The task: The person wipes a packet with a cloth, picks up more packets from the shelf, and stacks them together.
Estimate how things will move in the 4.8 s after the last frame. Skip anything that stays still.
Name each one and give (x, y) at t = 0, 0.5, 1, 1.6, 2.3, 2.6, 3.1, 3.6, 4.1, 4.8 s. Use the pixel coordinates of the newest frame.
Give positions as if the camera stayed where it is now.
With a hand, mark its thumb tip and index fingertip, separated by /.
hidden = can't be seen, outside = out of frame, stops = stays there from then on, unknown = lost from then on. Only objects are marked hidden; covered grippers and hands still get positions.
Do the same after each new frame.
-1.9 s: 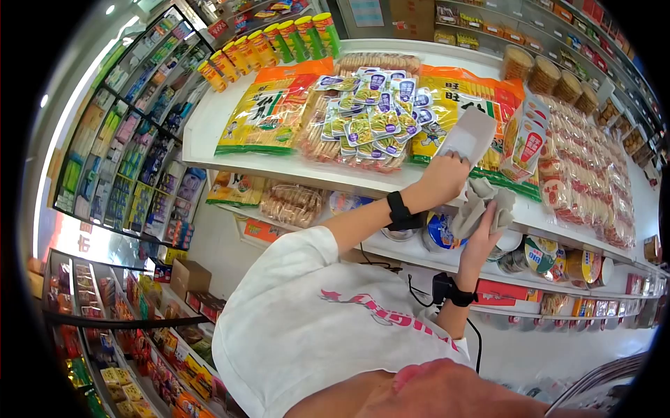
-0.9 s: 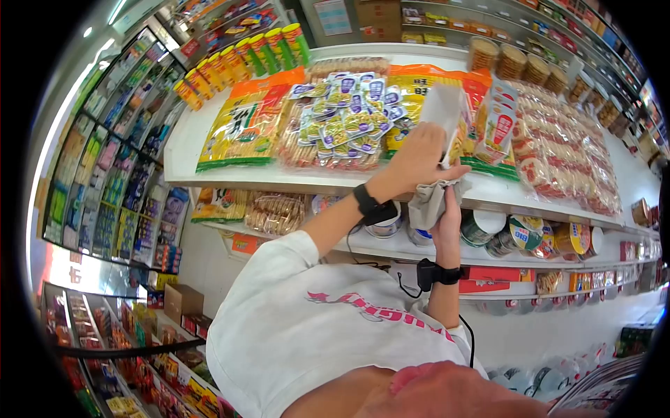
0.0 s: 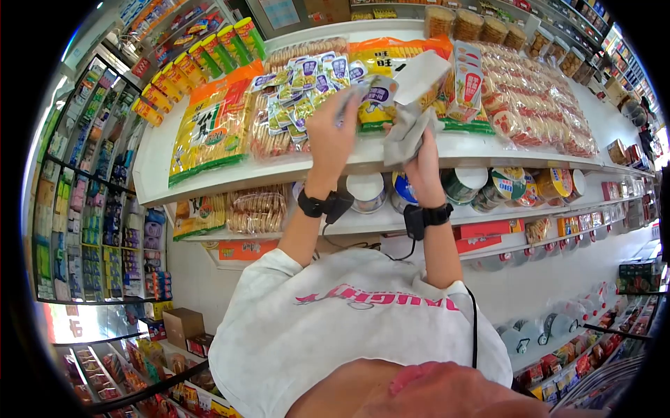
grey cloth: (407, 136) (367, 152) (333, 189) (268, 233) (471, 243) (487, 261) (464, 272) (422, 268) (397, 264) (305, 254)
purple and white snack packet: (368, 96) (333, 167) (286, 192) (289, 190) (435, 246) (461, 265) (426, 258) (386, 255) (336, 255) (367, 264)
left hand: (357, 103)/(355, 93) (335, 167)/(333, 156) (271, 187)/(271, 176) (251, 209)/(281, 185) (441, 245)/(432, 237) (455, 272)/(449, 260) outside outside (325, 300)/(314, 266) (294, 266)/(319, 244)
right hand: (422, 119)/(403, 110) (356, 149)/(355, 153) (315, 177)/(322, 174) (260, 244)/(257, 201) (469, 237)/(466, 223) (479, 255)/(478, 248) (458, 259)/(455, 254) (417, 256)/(416, 251) (381, 262)/(385, 249) (303, 266)/(296, 241)

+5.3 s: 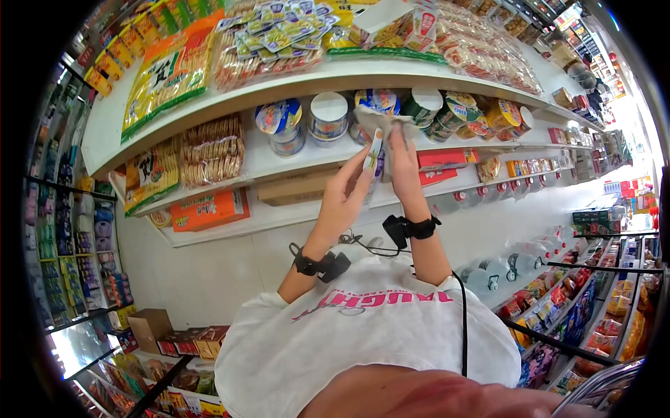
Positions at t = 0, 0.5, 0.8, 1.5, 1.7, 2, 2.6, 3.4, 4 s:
grey cloth: (385, 125) (481, 172) (478, 188) (485, 182) (472, 193) (438, 180) (396, 134) (369, 124) (408, 80)
purple and white snack packet: (375, 155) (456, 201) (471, 190) (485, 183) (475, 169) (431, 161) (363, 156) (346, 111) (371, 71)
left hand: (370, 172)/(366, 145) (463, 190)/(445, 193) (475, 183)/(463, 186) (496, 189)/(489, 185) (476, 174)/(468, 175) (432, 153)/(426, 162) (365, 157)/(364, 159) (340, 118)/(340, 109) (375, 60)/(374, 54)
right hand: (378, 144)/(384, 124) (478, 167)/(469, 163) (479, 187)/(477, 181) (486, 181)/(486, 163) (478, 187)/(469, 179) (444, 171)/(433, 172) (379, 123)/(373, 125) (375, 103)/(371, 99) (419, 64)/(407, 63)

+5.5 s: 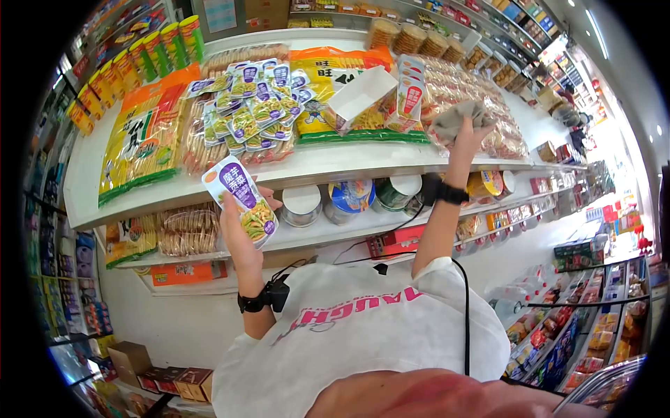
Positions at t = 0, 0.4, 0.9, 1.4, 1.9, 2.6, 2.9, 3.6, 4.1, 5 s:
grey cloth: (459, 121) (445, 116) stops
white snack display box: (360, 98) (363, 94) (336, 89) (340, 93) stops
purple and white snack packet: (241, 201) (229, 209) (212, 213) (225, 200) hidden hidden hidden hidden hidden hidden
stack of purple and white snack packets: hidden hidden hidden hidden (231, 184) (226, 198) (232, 195) (227, 203) (236, 196) (234, 195)
purple and white snack packet: hidden hidden hidden (261, 108) (228, 179) hidden hidden hidden hidden hidden
purple and white snack packet: hidden hidden hidden hidden (274, 109) (283, 106) (229, 190) hidden hidden hidden
purple and white snack packet: hidden hidden hidden hidden hidden hidden (253, 127) (240, 126) (226, 196) hidden
purple and white snack packet: hidden hidden hidden hidden hidden hidden hidden hidden (275, 122) (254, 125)
left hand: (222, 194)/(251, 179) (212, 200)/(242, 194) (197, 203)/(220, 196) (210, 191)/(226, 178) (218, 177)/(237, 160) (215, 194)/(228, 179) (213, 185)/(229, 167) (223, 194)/(230, 184) (222, 183)/(239, 169) (208, 187)/(235, 172)
right hand: (467, 112)/(484, 114) (328, 120)/(337, 97) (322, 126)/(315, 105) (276, 121)/(272, 113) (270, 203)/(259, 193) (289, 124)/(287, 105) (261, 197)/(251, 175) (250, 147)/(243, 127) (272, 203)/(243, 199) (282, 165)/(276, 155)

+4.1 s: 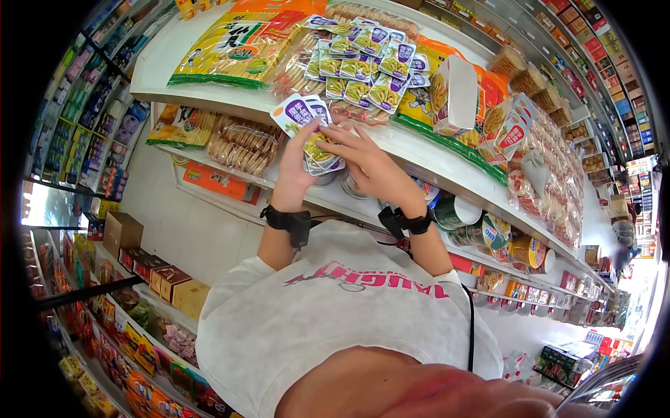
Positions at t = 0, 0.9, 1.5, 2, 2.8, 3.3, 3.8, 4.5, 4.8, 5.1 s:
stack of purple and white snack packets: (314, 136) (313, 134) (303, 136) (312, 132) (303, 132) (301, 130) (305, 135) (306, 133) (313, 133) (299, 135)
purple and white snack packet: (389, 88) (375, 78) hidden hidden hidden hidden hidden hidden hidden hidden
purple and white snack packet: hidden hidden (361, 82) (313, 117) hidden hidden hidden hidden hidden hidden
purple and white snack packet: hidden hidden hidden hidden (389, 60) (302, 124) hidden hidden hidden hidden
purple and white snack packet: hidden hidden hidden hidden hidden (401, 55) (416, 62) (306, 127) hidden hidden
purple and white snack packet: hidden hidden hidden hidden hidden hidden (394, 81) (393, 89) (417, 59) (300, 127)
left hand: (306, 117)/(329, 114) (291, 114)/(323, 114) (304, 127)/(313, 122) (296, 110)/(323, 107) (299, 119)/(309, 116) (292, 120)/(308, 115) (293, 120)/(305, 116) (300, 126)/(308, 116) (308, 126)/(316, 116) (289, 124)/(310, 112)
right hand: (346, 160)/(322, 142) (378, 130)/(378, 117) (364, 97)/(368, 83) (328, 158)/(326, 144) (409, 78)/(410, 76) (367, 94)/(372, 69) (413, 76)/(418, 67) (379, 101)/(390, 78) (409, 87)/(417, 65) (322, 162)/(311, 137)

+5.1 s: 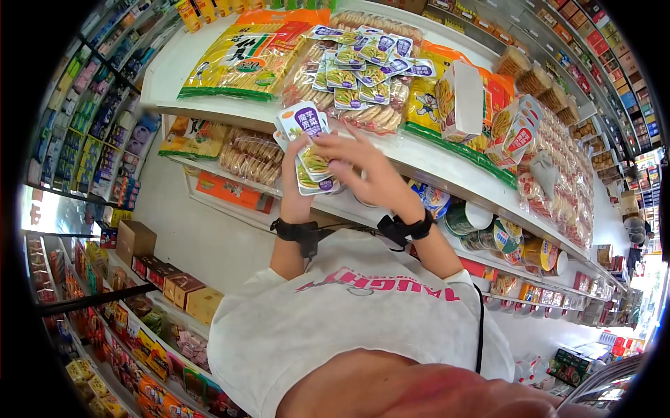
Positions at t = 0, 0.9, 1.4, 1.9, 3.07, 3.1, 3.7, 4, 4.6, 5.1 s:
stack of purple and white snack packets: (309, 147) (310, 151) (321, 152) (322, 154) (329, 159) (330, 159) (324, 157) (325, 155) stops
fan of purple and white snack packets: hidden hidden hidden (357, 134) (402, 139) (399, 142) (396, 141) (402, 142) (395, 140) (394, 139)
left hand: (299, 137)/(319, 123) (310, 152)/(316, 138) (318, 144)/(319, 132) (329, 145)/(325, 127) (326, 151)/(332, 133) (325, 151)/(331, 133) (326, 143)/(334, 129) (317, 143)/(332, 129) (327, 145)/(332, 135) (333, 147)/(329, 132)
right hand: (332, 173)/(321, 149) (321, 184)/(314, 138) (352, 144)/(340, 144) (368, 155)/(373, 142) (391, 151)/(390, 140) (388, 153)/(388, 141) (387, 151)/(384, 143) (395, 148)/(393, 137) (388, 149)/(387, 136) (389, 150)/(387, 137)

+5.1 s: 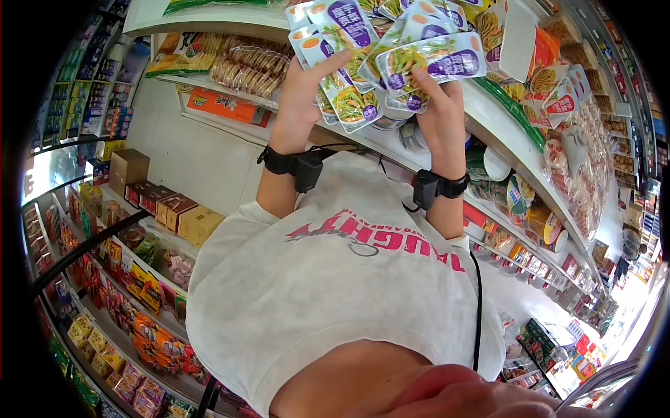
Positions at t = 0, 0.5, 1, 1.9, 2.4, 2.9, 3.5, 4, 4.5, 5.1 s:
stack of purple and white snack packets: (340, 65) (344, 66) (324, 55) (365, 61) (378, 62) (389, 54) (446, 56) (491, 82) (483, 82) (485, 79)
fan of purple and white snack packets: (427, 59) (427, 59) (409, 65) (410, 64) hidden hidden hidden hidden hidden hidden
left hand: (347, 55)/(344, 37) (343, 70)/(343, 51) (325, 42)/(327, 31) (311, 41)/(328, 24) (340, 42)/(349, 29) (366, 51)/(376, 40) (445, 75)/(441, 55) (482, 116)/(502, 58) (482, 100)/(485, 62) (492, 121)/(497, 46)
right hand: (420, 70)/(418, 54) (421, 64)/(417, 56) (405, 75)/(397, 64) (405, 72)/(396, 64) (399, 76)/(394, 64) (389, 78)/(413, 50) (434, 86)/(463, 60) (468, 103)/(508, 85) (458, 96)/(498, 79) (457, 101)/(505, 77)

